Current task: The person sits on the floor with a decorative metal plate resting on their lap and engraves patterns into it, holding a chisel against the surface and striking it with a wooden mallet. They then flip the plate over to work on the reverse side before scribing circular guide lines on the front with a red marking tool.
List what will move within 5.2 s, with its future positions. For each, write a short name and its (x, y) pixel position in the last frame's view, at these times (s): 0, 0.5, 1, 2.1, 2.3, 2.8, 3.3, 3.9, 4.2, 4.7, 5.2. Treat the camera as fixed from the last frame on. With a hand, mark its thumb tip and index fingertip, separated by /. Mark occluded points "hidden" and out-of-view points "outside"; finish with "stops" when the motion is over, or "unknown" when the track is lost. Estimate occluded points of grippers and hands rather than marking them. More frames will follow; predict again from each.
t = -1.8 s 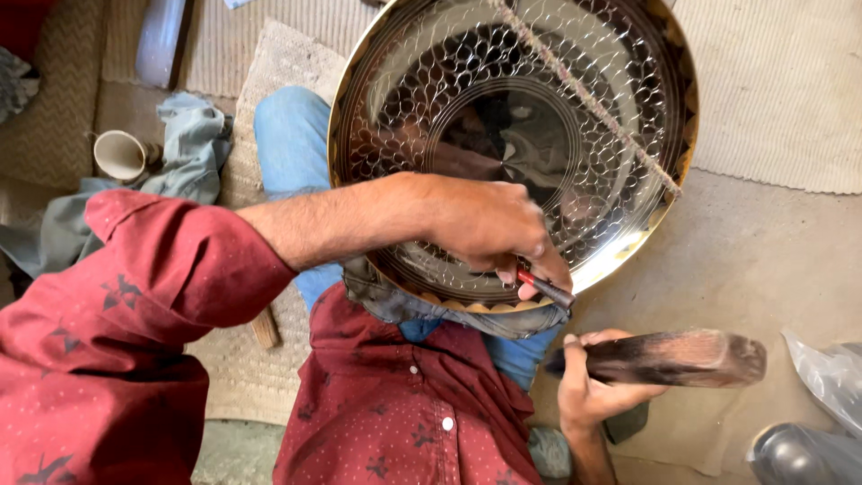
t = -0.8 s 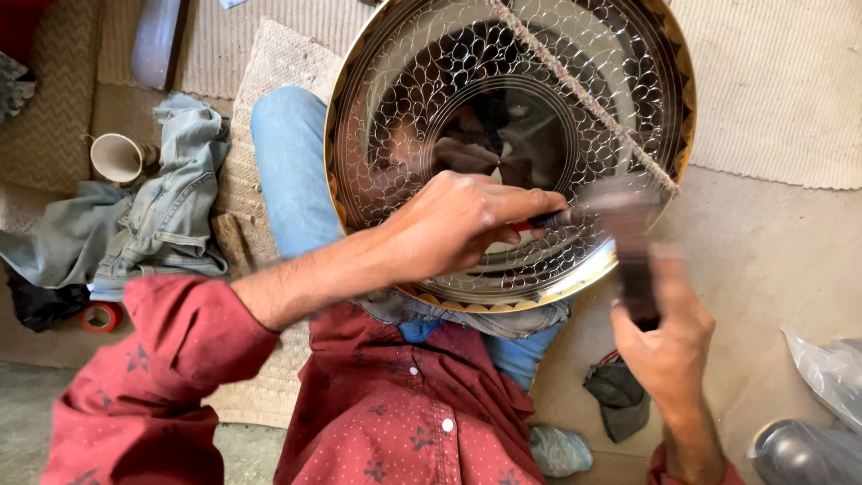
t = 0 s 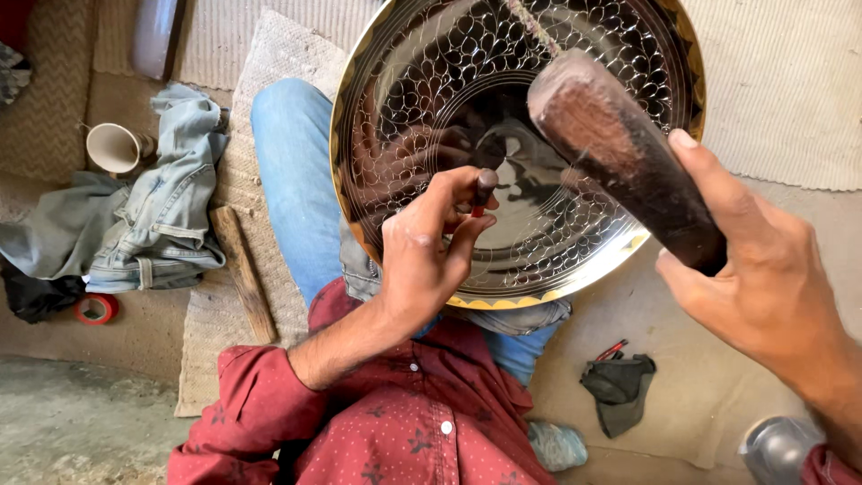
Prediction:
dark wooden mallet: (636, 164) (622, 252) (640, 324) (601, 243) (629, 211) (582, 200) (658, 219) (623, 331) (568, 330) (726, 261) (606, 174)
small metal chisel with red band: (482, 194) (532, 225) (538, 269) (508, 213) (498, 202) (463, 208) (517, 220) (523, 276) (518, 289) (500, 217) (468, 205)
left hand: (483, 215)/(479, 172) (511, 244)/(556, 205) (500, 273)/(529, 260) (485, 224)/(530, 187) (480, 221)/(505, 182) (467, 220)/(457, 176) (479, 236)/(528, 196) (491, 285)/(556, 269) (481, 279)/(542, 290) (474, 237)/(512, 198) (462, 228)/(471, 185)
right hand: (668, 244)/(687, 122) (639, 310)/(673, 241) (567, 335)/(637, 316) (623, 294)/(657, 243) (638, 273)/(675, 196) (660, 261)/(603, 167) (623, 300)/(683, 202) (557, 350)/(627, 319) (546, 347)/(596, 332) (621, 303)/(716, 254) (638, 244)/(653, 137)

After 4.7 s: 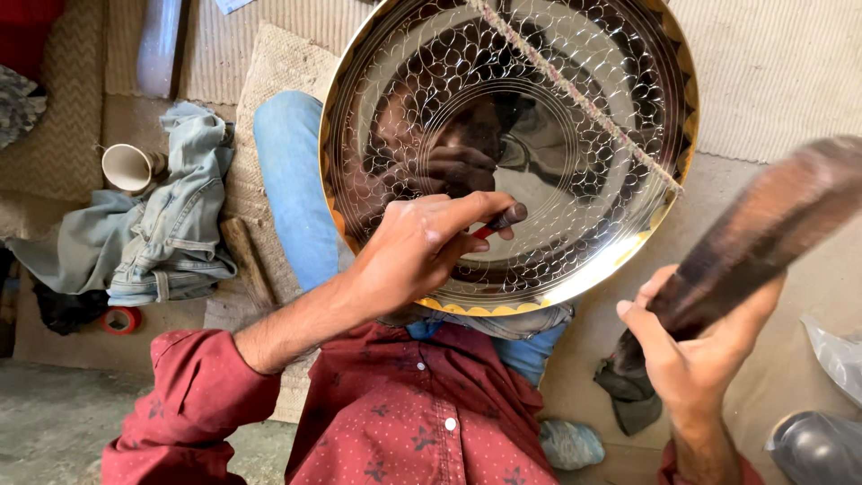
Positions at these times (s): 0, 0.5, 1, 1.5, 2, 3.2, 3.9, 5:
dark wooden mallet: (734, 259) (604, 176) (661, 232) (642, 336) (621, 392) (697, 224) (654, 263) (657, 395)
small metal chisel with red band: (498, 222) (466, 211) (465, 210) (527, 282) (522, 305) (468, 217) (520, 255) (536, 304)
left hand: (474, 242)/(509, 204) (462, 233)/(468, 192) (473, 233)/(472, 197) (498, 281)/(563, 279) (490, 299)/(561, 318) (466, 235)/(465, 191) (499, 263)/(549, 231) (498, 303)/(567, 303)
right hand: (627, 304)/(723, 252) (640, 245)/(649, 138) (618, 294)/(691, 221) (563, 348)/(608, 326) (559, 353)/(585, 356) (640, 282)/(701, 242) (610, 320)/(650, 263) (573, 364)/(653, 373)

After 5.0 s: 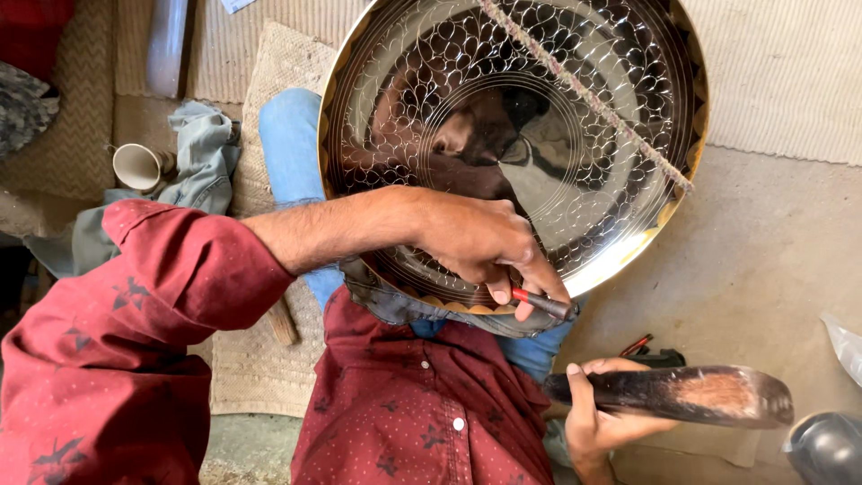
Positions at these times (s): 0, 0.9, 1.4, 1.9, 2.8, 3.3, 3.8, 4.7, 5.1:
dark wooden mallet: (667, 395) (615, 269) (585, 207) (669, 221) (583, 340) (610, 338) (637, 310) (700, 171) (614, 235)
small metal chisel with red band: (541, 302) (472, 222) (471, 224) (517, 236) (526, 303) (542, 301) (541, 275) (488, 223) (514, 236)
left hand: (503, 300)/(574, 301) (473, 245)/(465, 199) (473, 245)/(465, 202) (498, 261)/(524, 212) (497, 311)/(566, 310) (508, 306)/(579, 299) (515, 292)/(571, 262) (488, 248)/(483, 201) (511, 254)/(524, 210)
right hand: (580, 362)/(663, 372) (627, 312)/(657, 270) (659, 268)/(625, 171) (657, 308)/(679, 209) (562, 362)/(626, 345) (589, 363)/(657, 357) (599, 349)/(657, 306) (674, 262)/(777, 167) (659, 296)/(658, 199)

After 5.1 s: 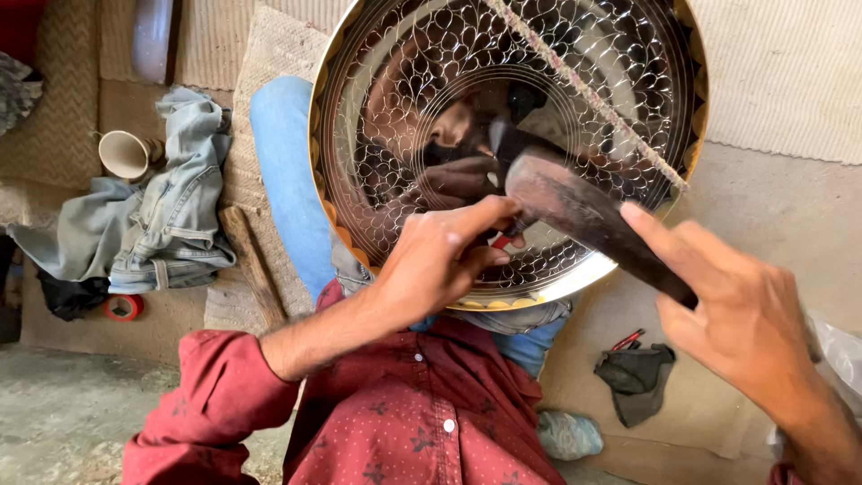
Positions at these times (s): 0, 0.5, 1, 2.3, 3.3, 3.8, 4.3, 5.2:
dark wooden mallet: (609, 232) (673, 314) (676, 371) (621, 315) (616, 231) (631, 142) (636, 202) (709, 366)
small metal chisel with red band: (509, 232) (543, 273) (538, 303) (548, 269) (498, 229) (468, 220) (509, 222) (555, 291)
left hand: (505, 250)/(519, 206) (516, 290)/(574, 258) (499, 297)/(571, 306) (522, 283)/(575, 257) (479, 246)/(499, 201) (482, 240)/(462, 206) (499, 244)/(509, 201) (525, 288)/(597, 297)
right hand: (652, 293)/(653, 196) (601, 349)/(663, 310) (596, 364)/(689, 363) (601, 337)/(664, 299) (661, 269)/(653, 179) (687, 216)/(698, 104) (670, 279)/(658, 170) (606, 350)/(710, 355)

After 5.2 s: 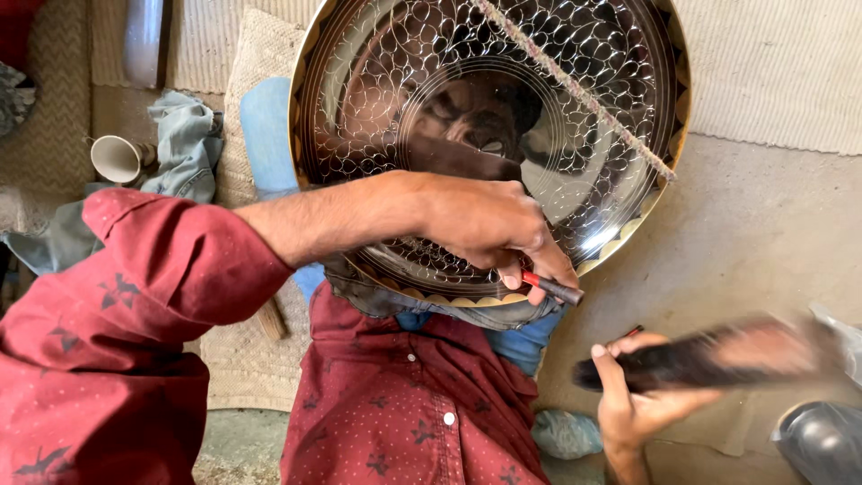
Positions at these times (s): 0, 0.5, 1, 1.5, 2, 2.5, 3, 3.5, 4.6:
dark wooden mallet: (707, 360) (690, 294) (607, 202) (579, 197) (683, 307) (713, 415) (631, 367) (673, 401) (681, 175)
small metal chisel with red band: (548, 286) (544, 249) (499, 210) (466, 220) (543, 227) (545, 250) (533, 294) (540, 287) (492, 199)
left hand: (518, 283)/(590, 291) (516, 260)/(572, 233) (479, 234)/(504, 189) (478, 234)/(458, 198) (523, 246)/(572, 198) (504, 256)/(578, 238) (502, 297)/(575, 311) (506, 290)/(577, 304) (479, 221)/(499, 177)
right hand: (603, 346)/(708, 349) (614, 322)/(674, 282) (664, 268)/(663, 173) (675, 254)/(621, 152) (595, 362)/(654, 308) (629, 372)/(743, 404) (566, 343)/(645, 358) (584, 348)/(671, 376) (650, 264)/(712, 175)

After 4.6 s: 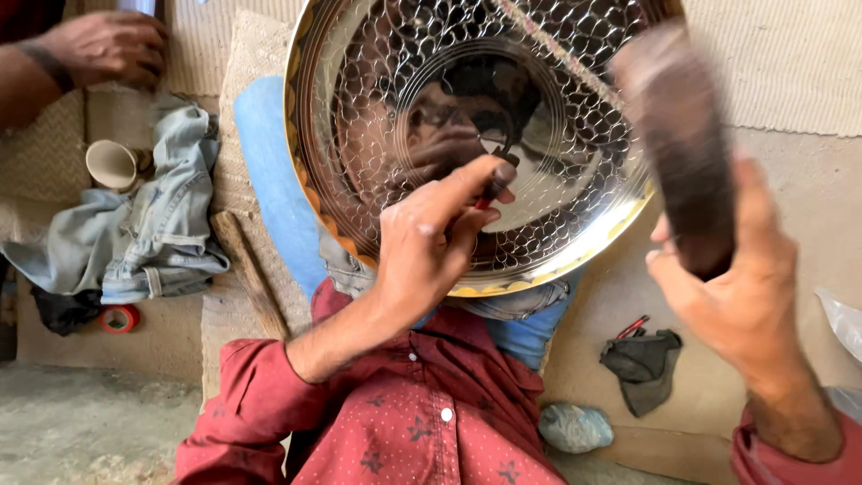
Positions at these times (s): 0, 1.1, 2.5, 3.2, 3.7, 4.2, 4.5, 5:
dark wooden mallet: (684, 155) (614, 316) (640, 211) (635, 247) (607, 188) (736, 64) (625, 129) (646, 228)
small metal chisel with red band: (493, 187) (540, 264) (523, 201) (505, 191) (474, 204) (468, 208) (495, 201) (523, 214)
left hand: (480, 211)/(499, 164) (509, 256)/(578, 263) (512, 215)/(547, 174) (501, 209)/(525, 159) (484, 224)/(466, 181) (486, 224)/(458, 187) (496, 227)/(491, 178) (518, 235)/(530, 176)
right hand: (655, 248)/(716, 152) (569, 323)/(643, 308) (654, 264)/(693, 198) (633, 285)/(680, 241) (676, 221)/(630, 160) (682, 189)/(746, 48) (679, 219)/(666, 88) (716, 278)/(679, 196)

